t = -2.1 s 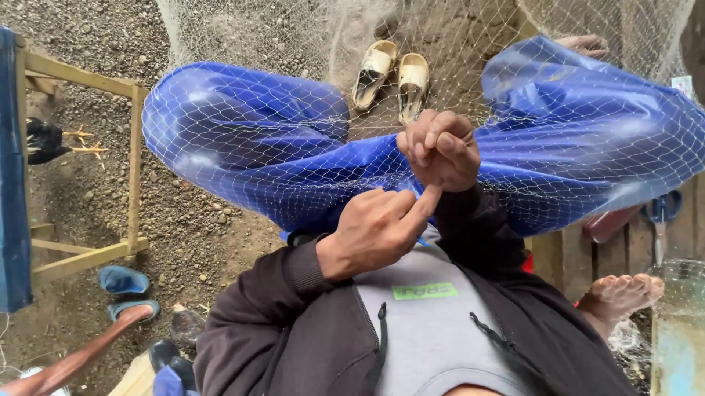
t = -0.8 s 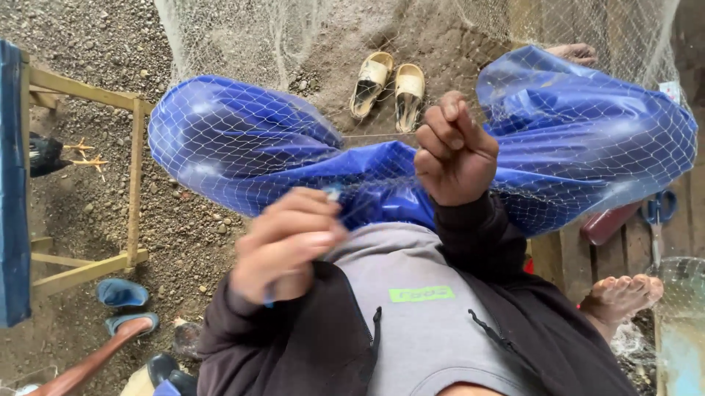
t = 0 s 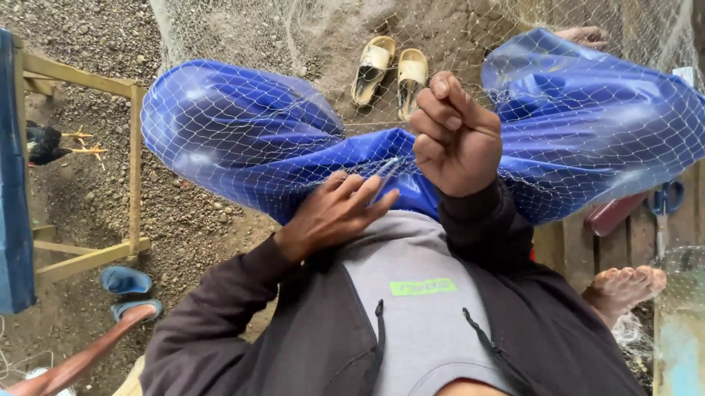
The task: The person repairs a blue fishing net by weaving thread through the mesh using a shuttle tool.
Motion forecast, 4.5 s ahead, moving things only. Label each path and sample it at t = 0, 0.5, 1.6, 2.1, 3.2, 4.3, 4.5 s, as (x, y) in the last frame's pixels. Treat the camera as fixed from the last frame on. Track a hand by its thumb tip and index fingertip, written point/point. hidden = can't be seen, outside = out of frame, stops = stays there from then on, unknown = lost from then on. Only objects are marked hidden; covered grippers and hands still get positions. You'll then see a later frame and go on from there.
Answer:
blue netting shuttle: (378, 176) (305, 234) (402, 118) (415, 111) (571, 112) (185, 287) (279, 236)
translucent mesh fishing net: (424, 101) (431, 102) (435, 99) (432, 97) (422, 83) (429, 99) (426, 101)
left hand: (372, 204)/(395, 185) (301, 242)/(315, 208) (385, 115)/(395, 99) (436, 124)/(456, 100) (576, 133)/(585, 120) (223, 267)/(263, 243) (273, 234)/(282, 187)
right hand: (456, 87)/(450, 92) (459, 94)/(455, 100) (444, 131)/(438, 130) (442, 135)/(438, 133) (434, 94)/(434, 99) (425, 99)/(419, 88) (428, 99)/(421, 88)

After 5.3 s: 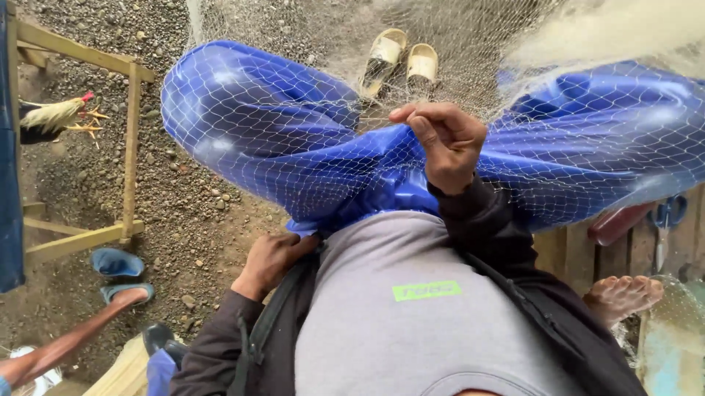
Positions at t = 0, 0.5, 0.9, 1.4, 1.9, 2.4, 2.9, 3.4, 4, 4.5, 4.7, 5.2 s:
blue netting shuttle: (293, 239) (294, 245) (250, 197) (453, 149) (512, 144) (540, 136) (535, 83) (494, 120) (449, 160) (378, 288) (260, 349) (291, 248)
translucent mesh fishing net: (430, 99) (443, 101) (466, 110) (475, 109) (478, 105) (476, 98) (471, 87) (466, 94) (471, 95) (460, 98) (454, 97) (444, 98)
left hand: (307, 250)/(318, 243) (298, 251)/(315, 236) (256, 197)/(273, 186) (420, 158)/(444, 129) (480, 152)/(489, 137) (518, 152)/(520, 122) (531, 92)/(529, 64) outside (468, 134)/(475, 134) (427, 267)/(387, 240) (314, 338)/(335, 298) (300, 238)/(319, 228)
right hand: (416, 119)/(413, 122) (442, 136)/(444, 118) (519, 131)/(501, 131) (496, 163)/(494, 151) (506, 167)/(502, 162) (493, 141)/(479, 142) (469, 120)/(474, 120) (487, 106)/(483, 100) (494, 102)/(485, 102) (461, 101)/(461, 97) (468, 99)/(462, 92) (452, 102)/(442, 105)

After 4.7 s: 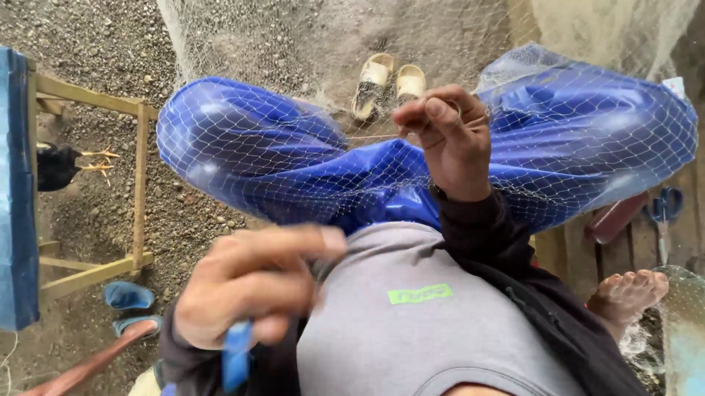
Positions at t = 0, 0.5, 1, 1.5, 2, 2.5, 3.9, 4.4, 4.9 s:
blue netting shuttle: (236, 350) (286, 263) (283, 252) (294, 258) (292, 267) (227, 292) (448, 119) (449, 82) (401, 79)
translucent mesh fishing net: (421, 108) (418, 109) (413, 108) (415, 111) (420, 113) (430, 112) (451, 111) (451, 111) (453, 83)
left hand: (283, 336)/(311, 302) (295, 253)/(312, 242) (296, 251)/(308, 243) (296, 267)/(315, 253) (297, 270)/(314, 254) (235, 291)/(268, 285) (458, 116)/(495, 103) (442, 78)/(455, 81) (430, 99)/(470, 104)
right hand: (434, 109)/(427, 103) (425, 113)/(417, 116) (394, 125)/(390, 128) (407, 114)/(399, 119) (443, 136)/(457, 114) (401, 134)/(409, 140) (405, 140)/(403, 146) (400, 145)/(390, 138) (397, 159)/(391, 152)

